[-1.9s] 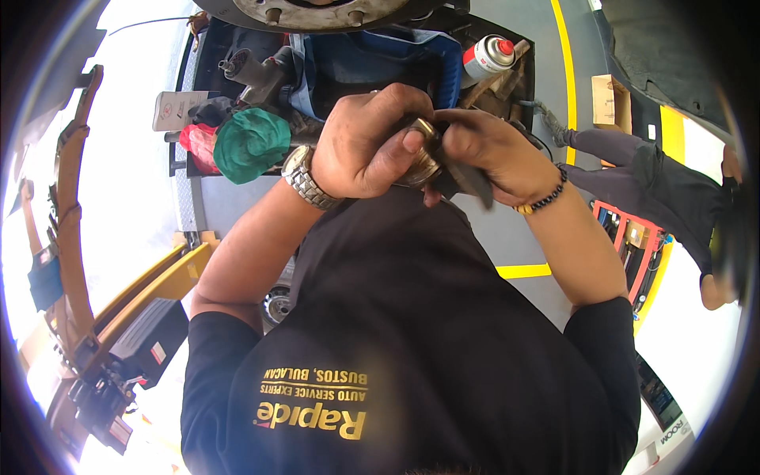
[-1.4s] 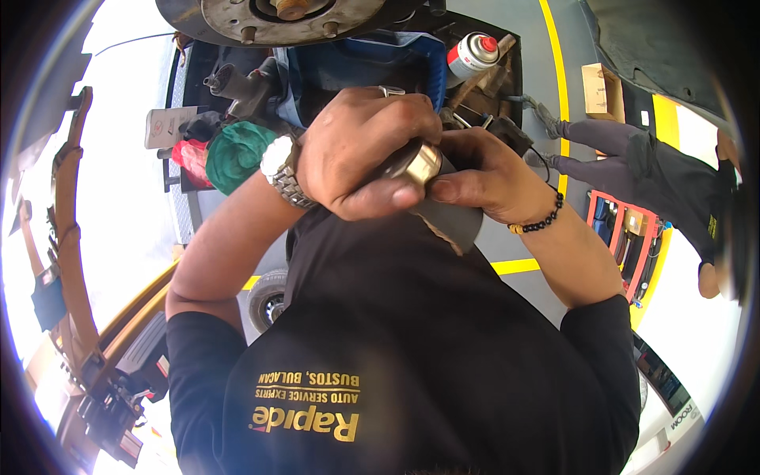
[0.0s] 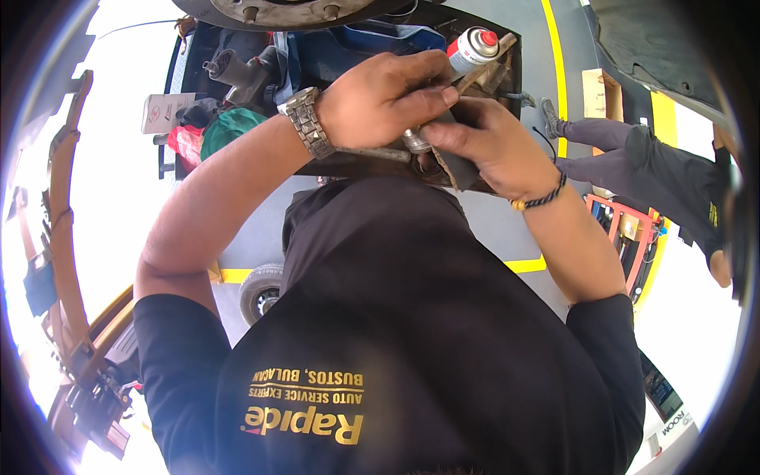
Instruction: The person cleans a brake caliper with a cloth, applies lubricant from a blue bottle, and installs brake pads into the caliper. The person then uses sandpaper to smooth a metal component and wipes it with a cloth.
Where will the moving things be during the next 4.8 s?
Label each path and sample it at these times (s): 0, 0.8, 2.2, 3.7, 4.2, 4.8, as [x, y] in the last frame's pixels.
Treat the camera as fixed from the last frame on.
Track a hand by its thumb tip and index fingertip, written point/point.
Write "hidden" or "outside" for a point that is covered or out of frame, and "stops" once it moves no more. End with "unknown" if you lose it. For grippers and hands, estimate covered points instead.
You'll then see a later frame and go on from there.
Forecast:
metal brake caliper piston: [417, 134] [439, 112] [440, 113] hidden hidden [388, 71]
dark sandpaper piece: [452, 157] [464, 137] hidden hidden hidden hidden
left hand: [441, 99]/[438, 93] [453, 115]/[449, 98] [449, 112]/[439, 85] [392, 90]/[394, 56] [400, 99]/[420, 57] [401, 70]/[402, 34]
right hand: [431, 135]/[416, 126] [430, 161]/[438, 127] [425, 140]/[430, 109] [390, 113]/[398, 91] [396, 134]/[403, 114] [387, 91]/[402, 70]

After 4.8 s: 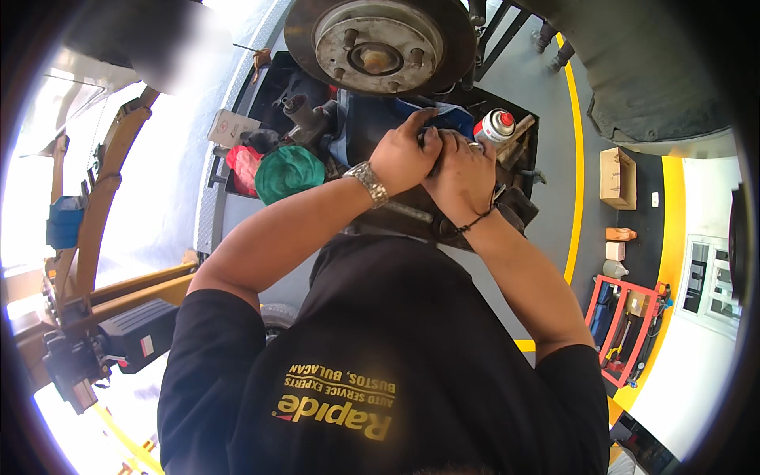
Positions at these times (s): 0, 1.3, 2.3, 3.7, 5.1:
metal brake caliper piston: [425, 139] hidden hidden hidden [531, 187]
left hand: [435, 140]/[439, 111] [478, 139]/[486, 113] [491, 204]/[515, 182] [465, 148]/[489, 133] [510, 232]/[555, 168]
right hand: [422, 156]/[436, 140] [467, 168]/[487, 154] [476, 222]/[464, 221] [447, 191]/[454, 176] [559, 206]/[503, 169]

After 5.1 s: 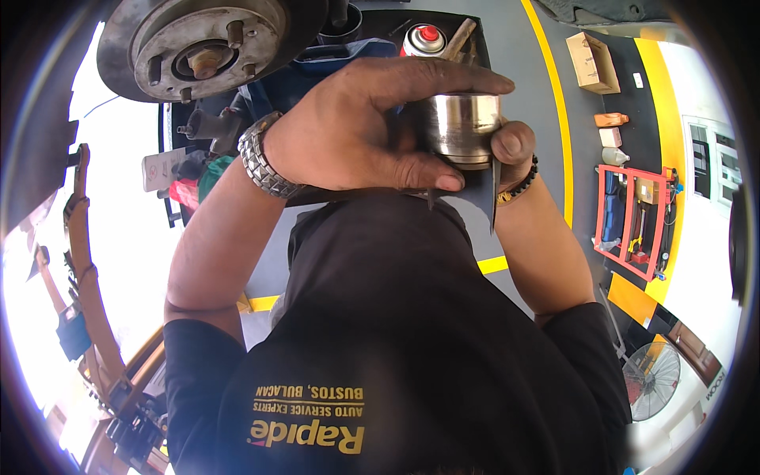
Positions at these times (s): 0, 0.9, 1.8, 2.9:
metal brake caliper piston: [463, 127] [379, 105] [432, 125] [460, 133]
dark sandpaper piece: [493, 190] [474, 140] [499, 137] [494, 125]
left hand: [448, 203]/[496, 86] [408, 127]/[394, 76] [390, 133]/[409, 68] [465, 144]/[453, 102]
right hand: [517, 142]/[414, 113] [464, 171]/[461, 120] [433, 169]/[466, 78] [489, 87]/[448, 87]

